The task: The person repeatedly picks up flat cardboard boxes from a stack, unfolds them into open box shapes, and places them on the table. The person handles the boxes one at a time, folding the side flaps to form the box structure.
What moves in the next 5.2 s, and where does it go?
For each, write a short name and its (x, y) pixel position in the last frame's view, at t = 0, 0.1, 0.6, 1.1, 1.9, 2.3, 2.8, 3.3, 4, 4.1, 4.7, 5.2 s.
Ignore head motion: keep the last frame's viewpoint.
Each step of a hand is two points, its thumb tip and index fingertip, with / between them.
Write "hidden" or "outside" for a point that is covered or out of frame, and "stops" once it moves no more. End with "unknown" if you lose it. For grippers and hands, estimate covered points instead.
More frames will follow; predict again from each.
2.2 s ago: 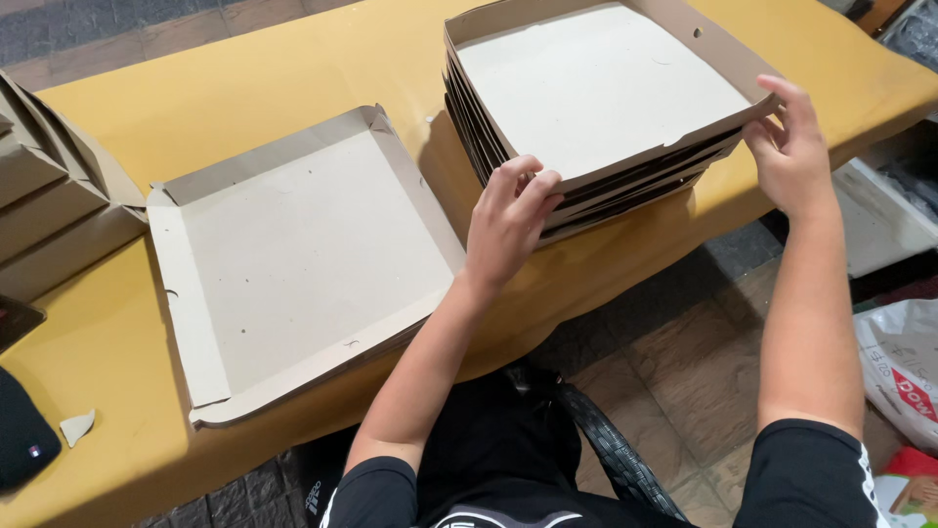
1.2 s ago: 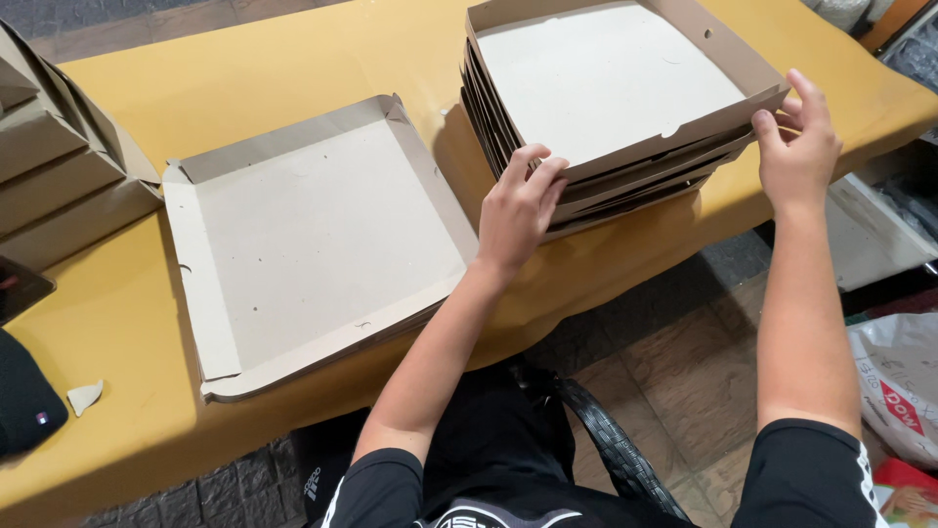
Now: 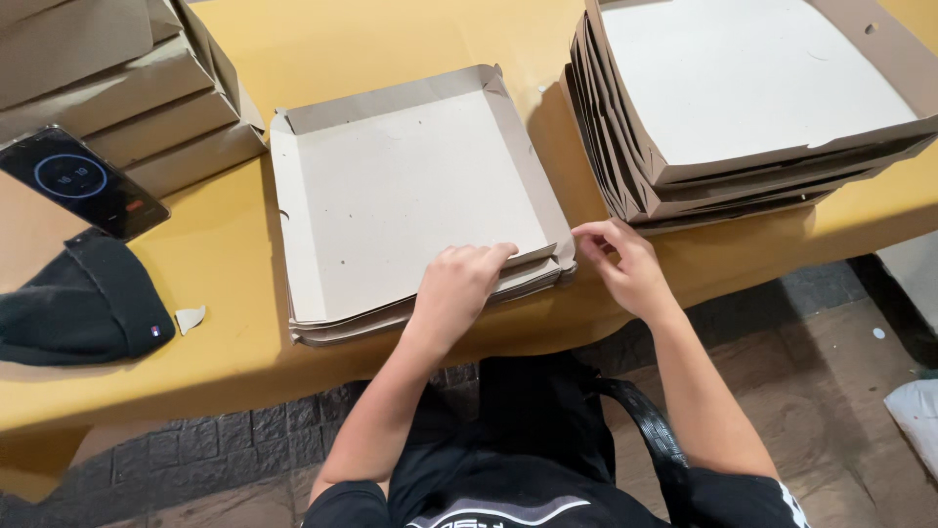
cardboard box tray: (413, 198) (414, 198) (414, 199) (410, 202) (421, 191) (401, 194) (414, 198) (416, 199) (415, 194) (416, 193) (430, 197) (435, 204)
left hand: (495, 264)/(508, 255) (495, 262)/(508, 251) (505, 255)/(504, 246) (507, 264)/(506, 254) (365, 332)/(367, 334) (417, 337)/(431, 341) (493, 319)/(517, 318) (505, 304)/(534, 285) (506, 311)/(528, 296) (505, 311)/(532, 293) (446, 316)/(448, 298) (376, 350)/(389, 335)
right hand: (582, 244)/(574, 230) (579, 242)/(571, 229) (575, 221)/(575, 217) (548, 237)/(555, 223) (579, 217)/(574, 204) (543, 240)/(539, 194) (542, 280)/(522, 232) (539, 321)/(528, 272) (526, 307)/(519, 278) (526, 306)/(518, 277) (556, 297)/(556, 271) (594, 247)/(582, 232)

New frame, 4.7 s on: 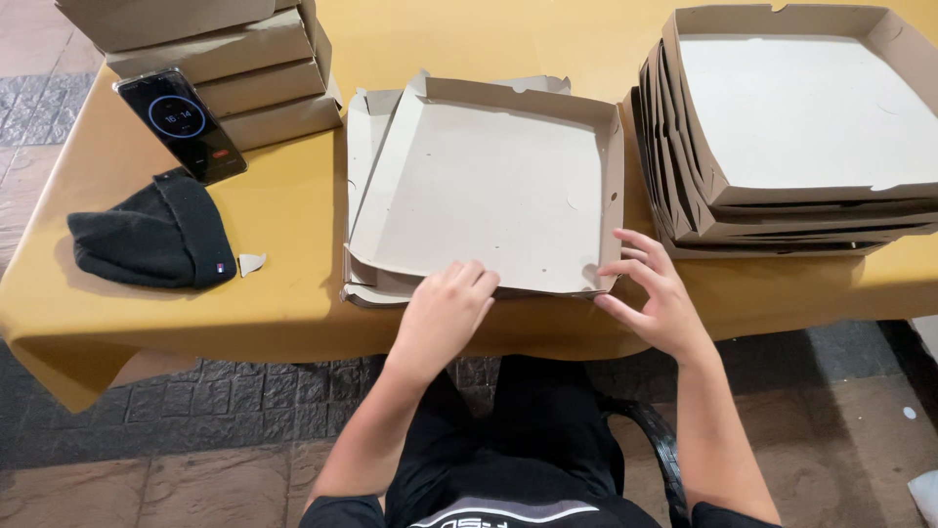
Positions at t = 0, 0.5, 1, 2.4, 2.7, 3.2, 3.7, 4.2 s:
cardboard box tray: (491, 188) (494, 195) (484, 213) (482, 178) (510, 192) (512, 200) (506, 202) (510, 192)
left hand: (484, 304)/(489, 287) (415, 323)/(429, 311) (449, 367)/(493, 333) (556, 302)/(579, 264) (492, 313)/(497, 284) (447, 327)/(465, 332) (537, 333)/(551, 338) (554, 326)/(564, 320)
right hand: (596, 300)/(600, 275) (637, 261)/(628, 245) (619, 240)/(625, 216) (581, 287)/(593, 250) (630, 275)/(625, 270) (656, 251)/(665, 224) (603, 266)/(619, 232) (580, 336)/(582, 325)

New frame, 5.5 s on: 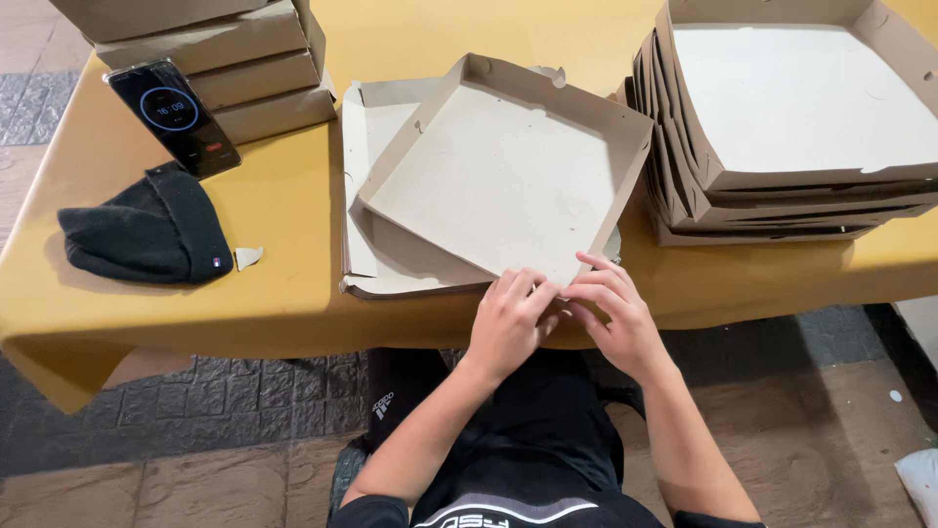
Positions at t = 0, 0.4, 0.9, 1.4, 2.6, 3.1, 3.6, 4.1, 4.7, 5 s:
cardboard box tray: (507, 173) (496, 157) (597, 91) (797, 58) (810, 93) stops
cardboard box tray: (393, 252) (393, 252) (393, 252) (393, 252) (393, 252) (393, 252) (482, 173) (469, 156) (468, 129) (469, 129)
left hand: (554, 316)/(556, 292) (540, 298)/(531, 293) (595, 251)/(598, 245) (713, 160)/(715, 143) (706, 197)/(717, 175) (634, 249)/(655, 207) (504, 288)/(502, 266) (501, 255)/(497, 258) stops
right hand: (564, 305)/(558, 294) (591, 298)/(590, 278) (660, 302)/(665, 283) (711, 294)/(718, 276) (708, 291)/(715, 268) (661, 296)/(665, 274) (621, 292)/(618, 273) (641, 265)/(641, 243) (609, 221)/(611, 214) (589, 233)/(606, 222)

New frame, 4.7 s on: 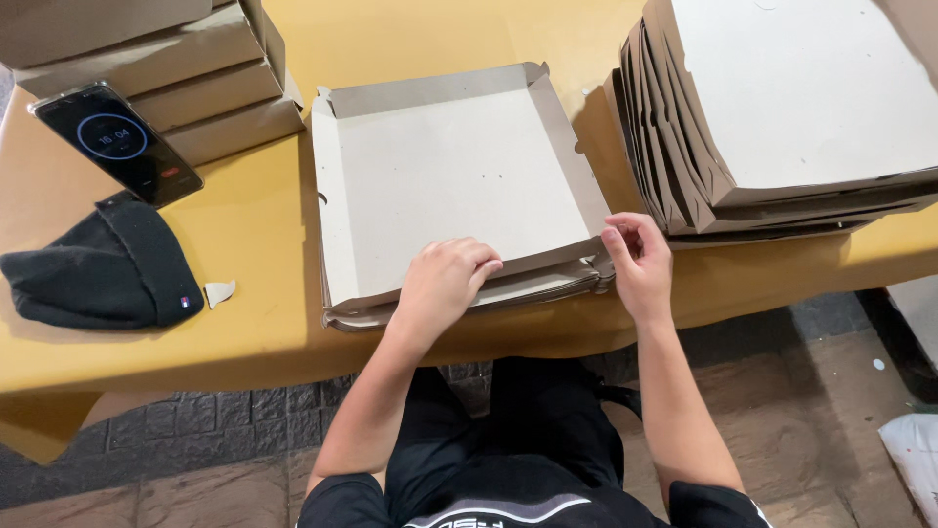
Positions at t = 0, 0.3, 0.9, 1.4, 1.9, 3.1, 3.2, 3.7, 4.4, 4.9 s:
cardboard box tray: (457, 185) (456, 184) (456, 182) (452, 181) (453, 180) (457, 179) (458, 181) (459, 182) (453, 191) (467, 202)
left hand: (498, 265)/(494, 268) (499, 264)/(496, 271) (501, 266)/(496, 273) (551, 250)/(541, 259) (570, 246)/(554, 253) (573, 252)/(560, 253) (568, 260)/(555, 257) (402, 306)/(394, 294) (469, 330)/(463, 321) (513, 337)/(541, 328)
right hand: (606, 227)/(607, 219) (586, 241)/(602, 227) (590, 238)/(605, 226) (589, 235)/(600, 224) (593, 233)/(604, 222) (574, 249)/(600, 229) (574, 250)/(596, 231) (589, 240)/(602, 228) (577, 238)/(595, 215) (567, 276)/(581, 243)

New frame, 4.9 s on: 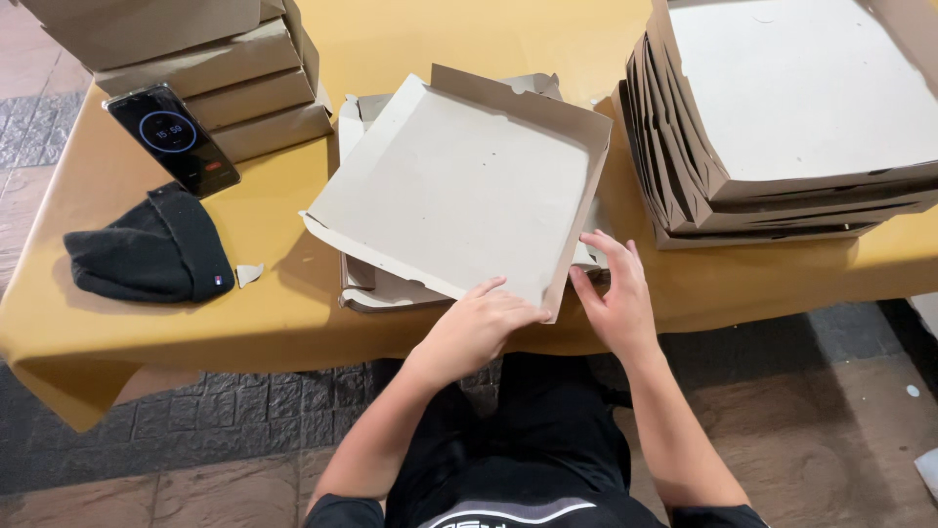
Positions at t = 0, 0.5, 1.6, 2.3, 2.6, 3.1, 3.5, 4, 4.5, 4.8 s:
cardboard box tray: (472, 191) (485, 180) (496, 190) (479, 202) (485, 202) (475, 194) (480, 189) (481, 183) (496, 194) (502, 204)
left hand: (516, 327)/(544, 319) (557, 305)/(568, 291) (454, 291)/(459, 276) (426, 340)/(434, 330) (450, 333)/(468, 339) (517, 326)/(516, 325) (537, 319)/(542, 304) (533, 324)/(535, 318) (462, 291)/(461, 286) (388, 288)/(375, 268)
right hand: (569, 269)/(582, 237) (582, 290)/(599, 257) (612, 272)/(613, 275) (635, 253)/(644, 232) (591, 261)/(601, 238) (566, 288)/(561, 263) (552, 317)/(568, 280) (531, 308)/(548, 276) (564, 308)/(571, 295) (590, 311)/(596, 303)

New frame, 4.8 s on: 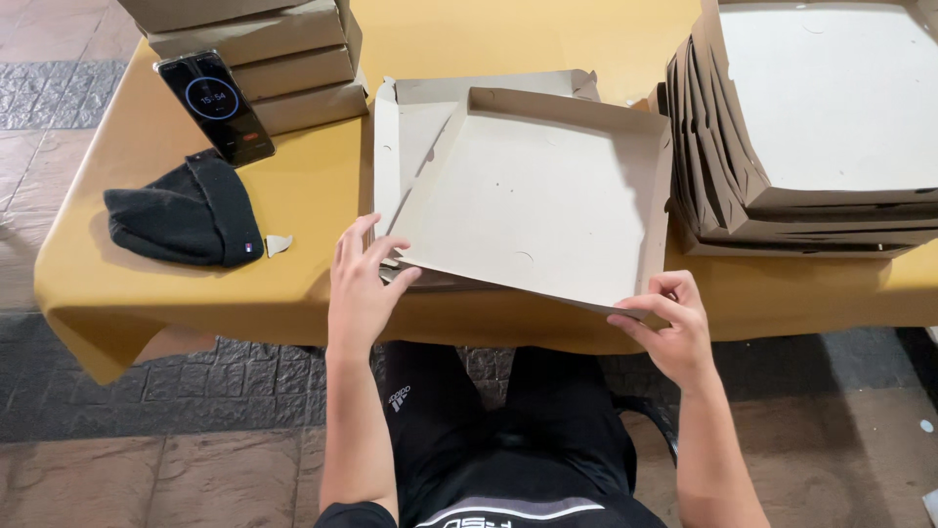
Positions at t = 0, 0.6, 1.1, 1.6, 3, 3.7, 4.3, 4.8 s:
cardboard box tray: (535, 198) (557, 186) (738, 145) (934, 111) (895, 99) (872, 113) stops
cardboard box tray: (410, 139) (410, 139) (410, 139) (410, 139) (410, 139) (410, 139) (507, 182) (515, 176)
left hand: (415, 272)/(404, 251) (434, 317)/(396, 259) (571, 285)/(566, 286) (798, 211)/(799, 211) (791, 190)/(804, 163) (580, 265)/(579, 255) (511, 279)/(515, 274) (512, 260)/(521, 248)
right hand: (613, 312)/(620, 305) (667, 330)/(677, 326) (910, 285)/(927, 278) outside outside (828, 228)/(840, 218) (636, 262)/(634, 246) (649, 253)/(640, 235)

